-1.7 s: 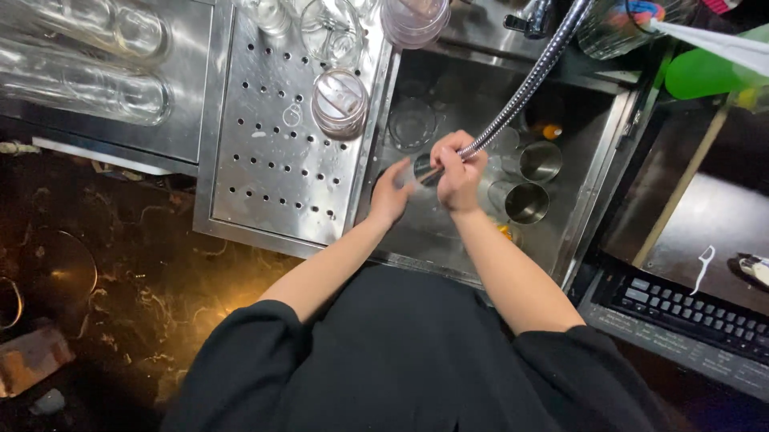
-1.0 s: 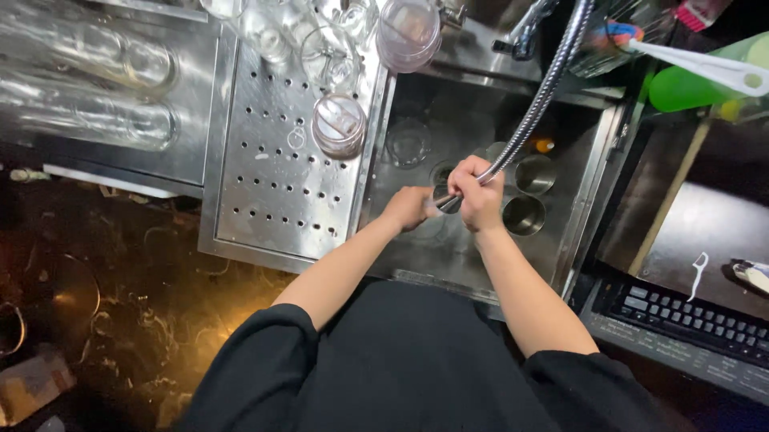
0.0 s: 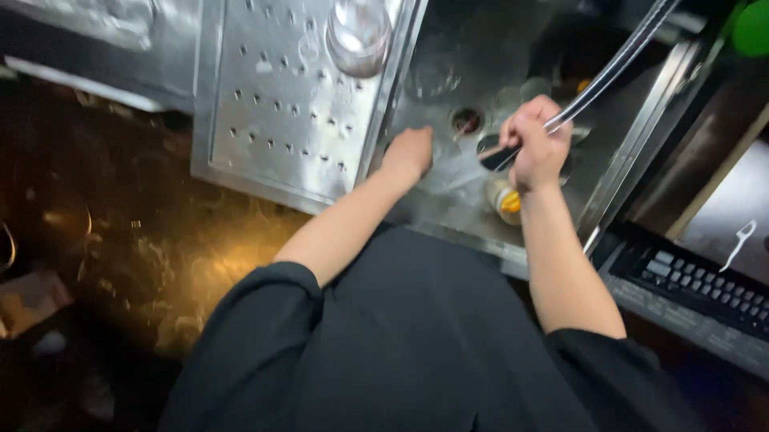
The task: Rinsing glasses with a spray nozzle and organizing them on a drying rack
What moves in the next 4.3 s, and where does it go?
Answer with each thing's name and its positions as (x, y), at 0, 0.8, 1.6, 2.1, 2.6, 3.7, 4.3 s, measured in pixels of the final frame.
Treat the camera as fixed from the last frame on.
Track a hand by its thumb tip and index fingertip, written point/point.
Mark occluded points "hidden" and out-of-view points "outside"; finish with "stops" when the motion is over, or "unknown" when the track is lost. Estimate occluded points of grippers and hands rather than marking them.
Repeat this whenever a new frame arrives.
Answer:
chrome spray nozzle with hose: (496, 150) (478, 152) (479, 153) (484, 151) (536, 140) (544, 132) (544, 131)
tall clear glass: (442, 166) (450, 174) (444, 174) (449, 151) (455, 164) (464, 146) (469, 153)
left hand: (421, 148)/(426, 143) (458, 164)/(463, 147) (437, 179)/(434, 184) (452, 164)/(443, 170) (504, 135)/(490, 129) (501, 107)/(500, 105) (503, 107)/(495, 116)
right hand: (513, 117)/(516, 133) (493, 112)/(489, 129) (493, 113)/(486, 127) (486, 114)/(484, 127) (538, 111)/(534, 120) (542, 113)/(534, 121) (546, 112)/(539, 121)

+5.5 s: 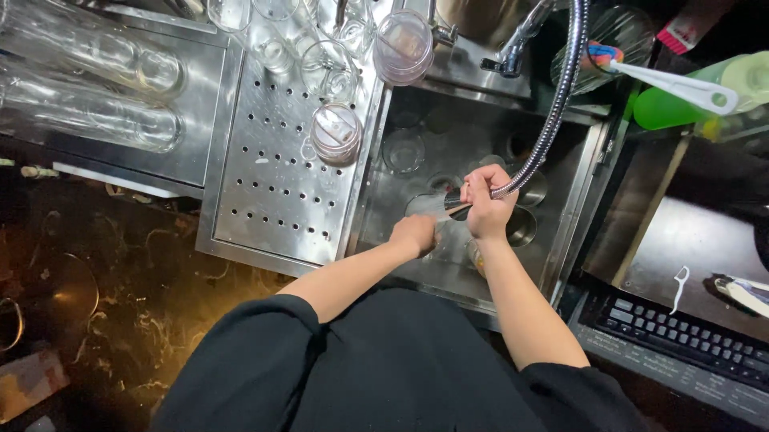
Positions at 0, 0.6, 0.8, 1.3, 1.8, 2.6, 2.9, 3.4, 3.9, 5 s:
chrome spray nozzle with hose: (458, 204) (443, 201) (439, 198) (447, 211) (444, 209) (443, 211) (444, 209) (452, 211) (450, 210) (431, 217)
left hand: (437, 236)/(429, 237) (418, 207)/(422, 191) (417, 192)/(429, 187) (411, 213)/(406, 209) (401, 214)/(409, 213) (421, 213)/(445, 191) (414, 222)/(431, 203) (424, 218)/(436, 209) (424, 218)/(435, 209) (426, 217)/(435, 199)
right hand: (473, 172)/(467, 178) (457, 171)/(452, 174) (451, 171)/(447, 173) (455, 186)/(451, 184) (451, 182)/(446, 180) (446, 181)/(447, 185) (448, 180)/(448, 182) (453, 182)/(454, 182) (451, 182)/(452, 181) (435, 189)/(438, 190)

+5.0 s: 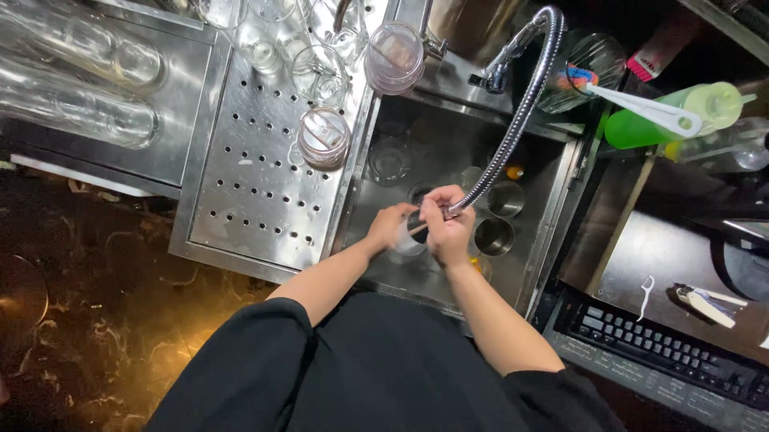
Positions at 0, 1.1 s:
chrome spray nozzle with hose: (419, 224) (453, 214)
tall clear glass: (406, 236) (420, 214)
left hand: (410, 225)/(419, 207) (412, 232)/(418, 231)
right hand: (425, 197)/(427, 198) (458, 186)/(457, 189)

